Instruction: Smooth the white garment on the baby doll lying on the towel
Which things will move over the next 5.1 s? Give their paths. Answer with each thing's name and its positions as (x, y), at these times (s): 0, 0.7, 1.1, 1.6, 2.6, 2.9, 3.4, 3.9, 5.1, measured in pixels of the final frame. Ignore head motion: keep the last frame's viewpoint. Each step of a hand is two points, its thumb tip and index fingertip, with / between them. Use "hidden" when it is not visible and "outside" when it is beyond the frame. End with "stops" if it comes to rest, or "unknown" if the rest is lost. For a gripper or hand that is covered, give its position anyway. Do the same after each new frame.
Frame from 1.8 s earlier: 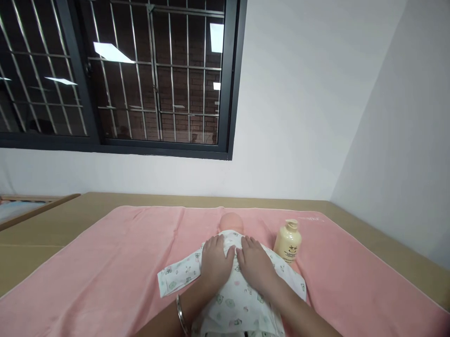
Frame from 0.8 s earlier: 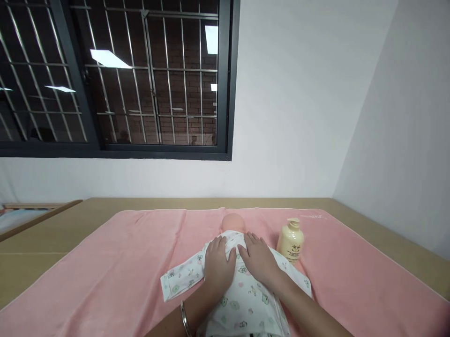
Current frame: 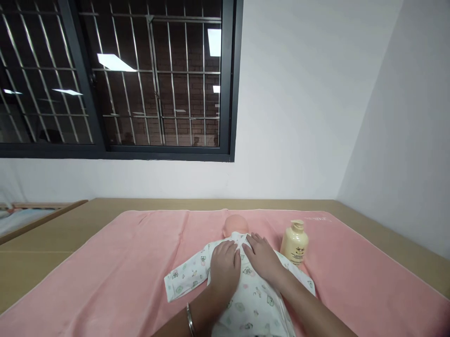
white printed baby garment on doll: (246, 281) (239, 277) (243, 278) (248, 281) (246, 282) (245, 279) (242, 278) (244, 278) (260, 291)
left hand: (235, 250)/(236, 243) (233, 250)/(230, 238) (234, 250)/(230, 240) (237, 253)/(237, 245) (237, 254)/(236, 241) (234, 252)/(235, 241) (230, 250)/(230, 239) (231, 250)/(232, 240) (267, 214)/(284, 222)
right hand: (245, 246)/(245, 239) (244, 253)/(244, 243) (245, 246)/(247, 238) (247, 242)/(247, 239) (244, 247)/(246, 236) (246, 246)/(246, 232) (243, 248)/(238, 234) (243, 252)/(236, 236) (284, 229)/(282, 214)

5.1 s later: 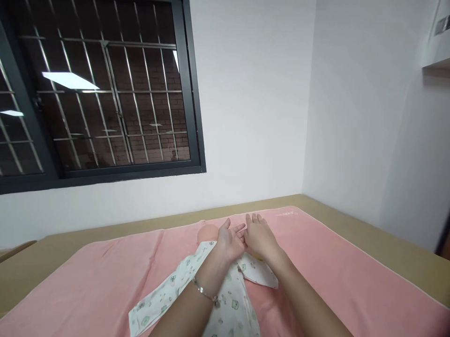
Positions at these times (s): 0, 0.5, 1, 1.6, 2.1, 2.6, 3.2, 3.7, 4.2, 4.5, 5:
white printed baby garment on doll: (225, 288) (225, 288) (225, 288) (212, 295) (215, 292) (217, 290) (217, 287) (216, 292) (219, 292) stops
left hand: (231, 218)/(248, 222) (210, 223)/(233, 219) unknown
right hand: (246, 229)/(246, 215) (207, 256)/(204, 229) (199, 274)/(192, 246) (205, 269)/(197, 255) (205, 262)/(202, 249) (208, 258)/(210, 244) (213, 257)/(216, 247) (212, 253)/(216, 252) (213, 254)/(218, 245) stops

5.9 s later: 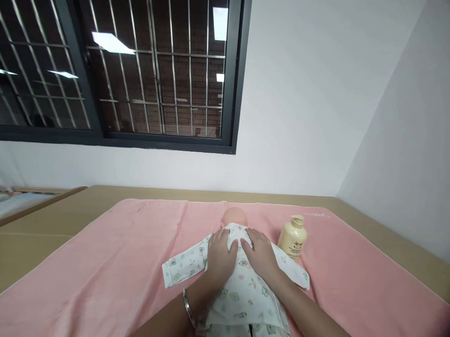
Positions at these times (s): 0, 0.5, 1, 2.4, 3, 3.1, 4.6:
white printed baby garment on doll: (242, 271) (241, 270) (243, 273) (257, 274) (236, 284) stops
left hand: (233, 240)/(231, 230) (234, 240)/(235, 235) (229, 238)/(232, 231) (234, 234)/(239, 228) (263, 208)/(284, 214) (264, 213)/(287, 218) unknown
right hand: (244, 237)/(244, 230) (244, 236)/(243, 230) (248, 234)/(246, 227) (250, 297)/(237, 265) (288, 223)/(288, 217) (287, 220)/(289, 218) (222, 300)/(224, 242)

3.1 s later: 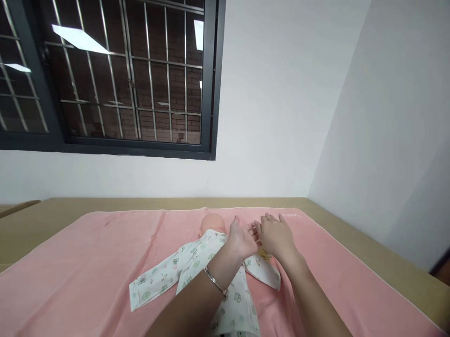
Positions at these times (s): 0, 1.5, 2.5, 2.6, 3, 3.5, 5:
right hand: (258, 222)/(261, 220) (181, 313)/(185, 252) (181, 293)/(188, 239) (181, 294)/(184, 243) (190, 259)/(191, 234) (211, 245)/(207, 232) (216, 244)/(221, 234)

